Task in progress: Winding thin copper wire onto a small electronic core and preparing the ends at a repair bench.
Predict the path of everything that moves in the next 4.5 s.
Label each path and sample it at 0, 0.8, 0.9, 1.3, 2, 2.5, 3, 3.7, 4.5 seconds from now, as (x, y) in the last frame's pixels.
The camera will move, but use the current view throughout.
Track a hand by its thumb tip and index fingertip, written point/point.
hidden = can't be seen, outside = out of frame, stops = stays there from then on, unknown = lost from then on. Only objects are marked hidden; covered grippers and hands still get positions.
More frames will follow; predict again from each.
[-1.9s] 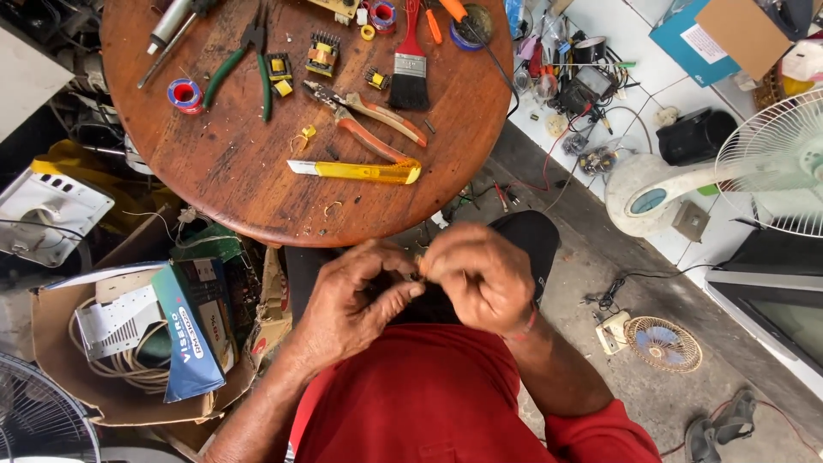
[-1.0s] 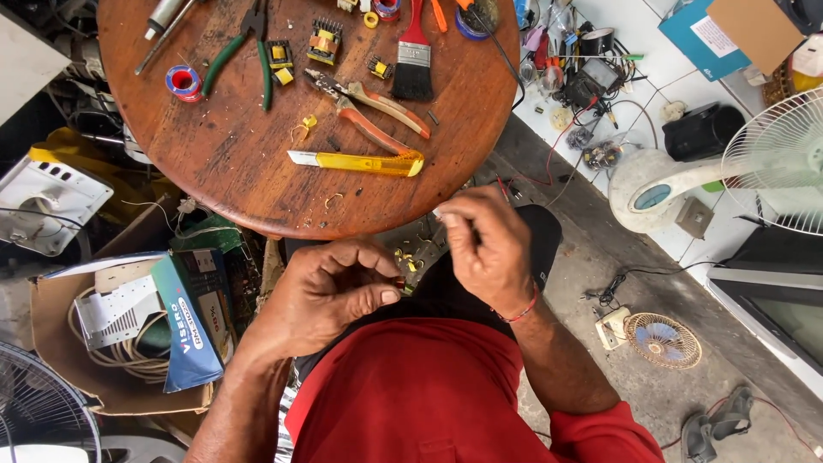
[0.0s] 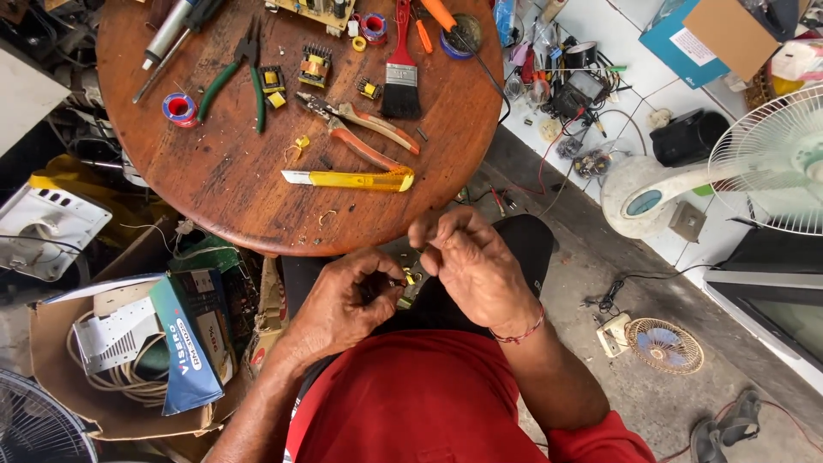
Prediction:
small black transformer core: (393, 282) (380, 233) (377, 229) (374, 242) (367, 269) (395, 275) (410, 259) hidden hidden
thin crumpled copper wire: (422, 248) (384, 228) (384, 226) (381, 241) (375, 271) hidden hidden hidden (408, 338)
left hand: (397, 297)/(401, 274) (388, 244)/(385, 233) (377, 241)/(379, 239) (396, 284)/(394, 288) (364, 278)/(371, 283) (402, 279)/(399, 274) (414, 273)/(416, 254) (400, 253)/(400, 254) (411, 293)/(403, 297)
right hand: (450, 231)/(440, 235) (393, 225)/(391, 206) (399, 227)/(389, 214) (401, 238)/(390, 239) (398, 263)/(382, 246) (406, 271)/(393, 272) (426, 251)/(415, 245) (419, 260)/(412, 261) (422, 335)/(414, 330)

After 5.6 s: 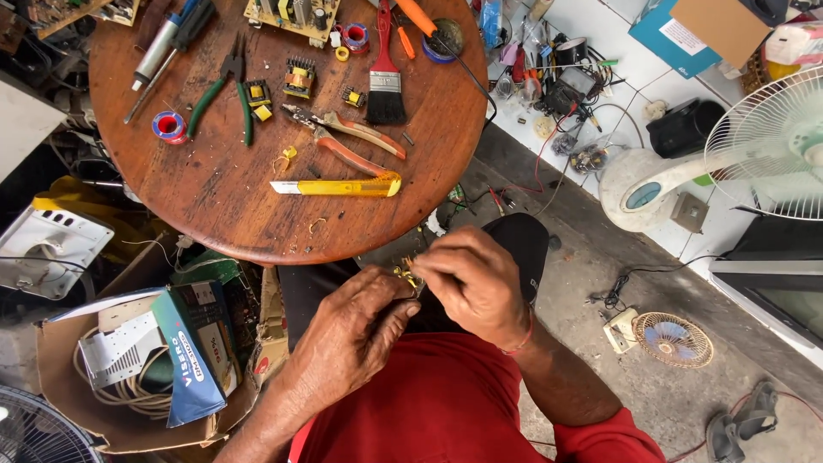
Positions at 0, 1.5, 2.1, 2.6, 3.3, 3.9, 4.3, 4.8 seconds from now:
small black transformer core: (417, 292) (397, 283) (397, 288) (401, 281) (392, 285) (398, 295) (418, 307) (413, 293)
thin crumpled copper wire: (406, 266) (403, 275) (410, 290) (418, 262) (416, 330) (415, 343) (423, 236) (438, 268)
left hand: (415, 311)/(412, 302) (394, 285)/(388, 272) (402, 296)/(396, 282) (403, 290)/(392, 292) (385, 295)/(387, 294) (391, 311)/(397, 304) (417, 322)/(420, 318) (411, 310)/(413, 301)
right hand: (412, 268)/(421, 260) (410, 295)/(393, 293) (406, 292)/(410, 287) (427, 266)/(428, 262) (428, 322)/(425, 325) (432, 339)/(425, 335) (433, 235)/(440, 227) (456, 253)/(456, 262)

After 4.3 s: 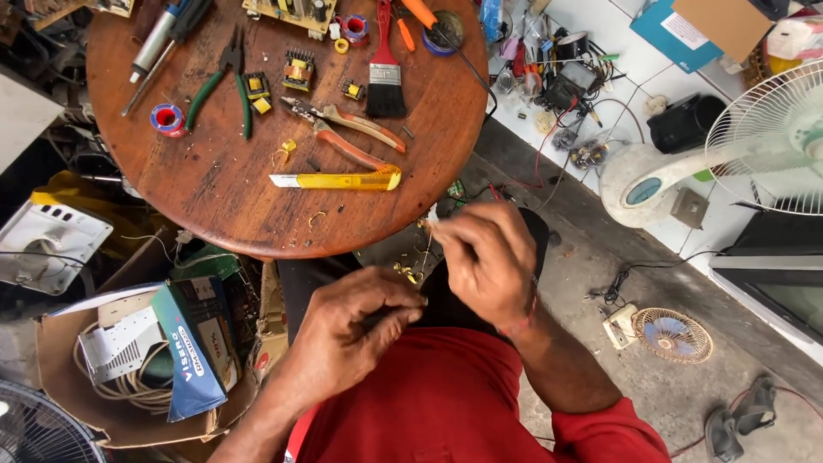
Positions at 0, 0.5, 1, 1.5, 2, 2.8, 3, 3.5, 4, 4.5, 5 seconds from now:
small black transformer core: (420, 300) (416, 286) (413, 296) (393, 280) (404, 294) (406, 273) (405, 278) (401, 271) (399, 279) (395, 272) (359, 238)
thin crumpled copper wire: (426, 229) (440, 262) (420, 299) (400, 336) (415, 257) (412, 329) (418, 335) (441, 278) (446, 257) (443, 244) (469, 233)
left hand: (419, 315)/(422, 311) (413, 303)/(416, 294) (409, 309)/(410, 303) (385, 290)/(389, 284) (393, 305)/(401, 300) (405, 295)/(405, 254) (407, 292)/(411, 269) (402, 274)/(404, 265) (406, 280)/(410, 269) (409, 289)/(401, 275) (373, 251)/(347, 245)
right hand: (436, 228)/(442, 220) (459, 246)/(459, 255) (416, 237)/(417, 235) (409, 330)/(407, 330) (426, 243)/(431, 256) (418, 321)/(416, 317) (423, 325)/(423, 323) (455, 273)/(449, 276) (458, 250)/(453, 251) (498, 225)/(494, 217) (546, 215)/(542, 208)

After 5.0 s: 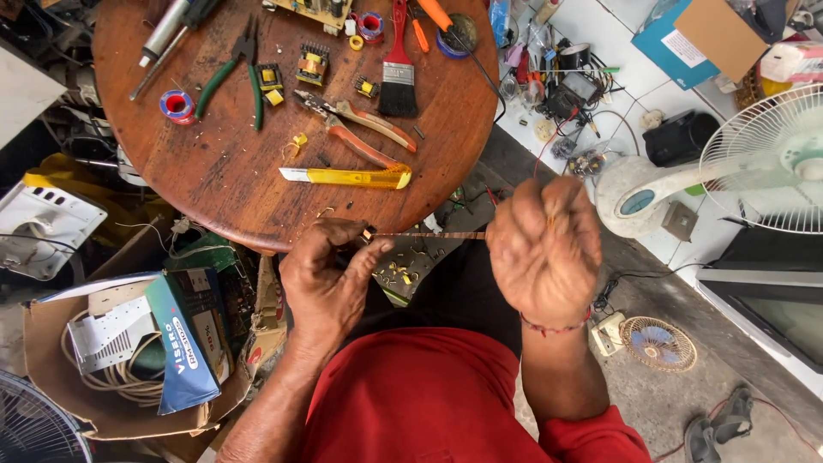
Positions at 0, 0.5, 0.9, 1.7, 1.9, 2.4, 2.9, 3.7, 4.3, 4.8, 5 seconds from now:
small black transformer core: (369, 235) (355, 237) (401, 260) (399, 226) (390, 226) (313, 210) (346, 204) (370, 225) (367, 221) (377, 236) (368, 226)
thin crumpled copper wire: (482, 234) (513, 300) (497, 222) (589, 183) (632, 174) (442, 149) hidden hidden (431, 145) stops
long thin copper wire strand: hidden hidden hidden hidden hidden hidden hidden (388, 216) (403, 218) stops
left hand: (383, 248)/(357, 242) (368, 226)/(367, 224) (416, 276)/(415, 241) (412, 231)/(422, 230) (398, 236)/(410, 236) (326, 214)/(322, 201) (345, 212)/(355, 189) (369, 218)/(372, 206) (362, 220)/(379, 213) (391, 240)/(396, 229) (372, 231)/(388, 205)
right hand: (560, 219)/(556, 212) (525, 287)/(517, 289) (513, 218)/(507, 211) (589, 188)/(590, 176) (633, 177)/(634, 162) (441, 144)/(439, 147) (419, 172)/(409, 145) (401, 206)/(396, 214) (425, 202)/(417, 206) (440, 189)/(431, 193) (436, 196)/(430, 200)

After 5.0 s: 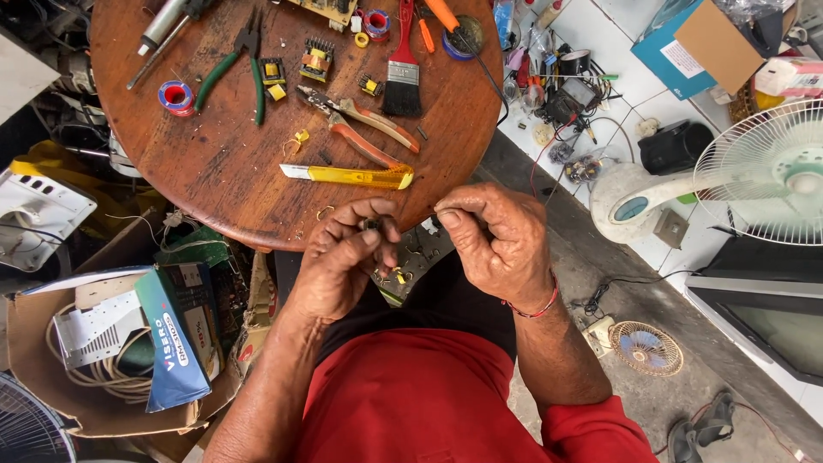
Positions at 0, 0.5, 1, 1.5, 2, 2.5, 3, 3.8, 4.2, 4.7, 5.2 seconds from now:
small black transformer core: (370, 226) (375, 230) (363, 233) (348, 227) (348, 212) (346, 215) (334, 215) (348, 214) (340, 215) (350, 221) (356, 225)
long thin copper wire strand: (411, 219) (424, 215) (433, 210) (434, 189) (445, 171) (447, 165) (452, 149) hidden hidden hidden (362, 227)
left hand: (375, 232)/(391, 206) (370, 229)/(380, 215) (360, 233)/(368, 212) (364, 224)/(371, 214) (350, 218)/(353, 203) (367, 217)/(357, 205) (332, 218)/(336, 206) (354, 227)/(334, 201) (346, 217)/(339, 208) (352, 231)/(329, 200) (354, 229)/(345, 212)
right hand: (444, 200)/(437, 203) (460, 192)/(451, 193) (491, 183)/(483, 184) (496, 149)/(486, 150) (512, 140)/(503, 139) (540, 120)/(537, 121) (563, 89)/(560, 96) (480, 130)/(485, 92) (441, 146)/(478, 59) (370, 231)/(354, 217) (364, 233)/(356, 239)

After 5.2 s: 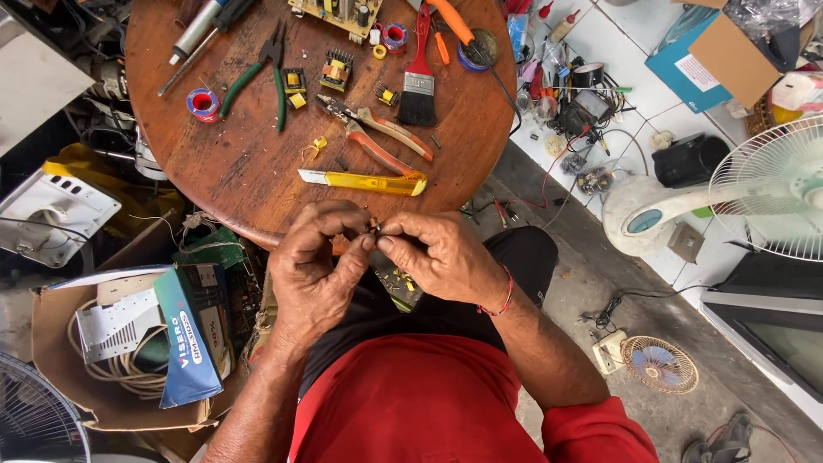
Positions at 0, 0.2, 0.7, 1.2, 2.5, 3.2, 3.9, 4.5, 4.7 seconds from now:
small black transformer core: (373, 229) (372, 230) (369, 236) (337, 223) (360, 239) (331, 221) (350, 264) (330, 243) (289, 252)
long thin copper wire strand: (378, 230) (381, 230) (399, 221) (380, 233) (367, 240) (357, 254) (402, 203) (390, 170) (374, 168)
left hand: (371, 232)/(362, 216) (371, 235)/(367, 218) (365, 239)/(364, 224) (336, 230)/(324, 220) (359, 235)/(354, 229) (330, 229)/(323, 226) (355, 271)/(350, 262) (335, 237)/(335, 233) (282, 255)/(274, 245)
right hand: (380, 237)/(372, 242) (392, 226)/(381, 232) (432, 204)/(417, 209) (417, 224)/(399, 233) (377, 245)/(363, 245) (388, 270)/(368, 280) (454, 156)/(437, 160) (449, 109)/(430, 121) (449, 91)/(440, 99)

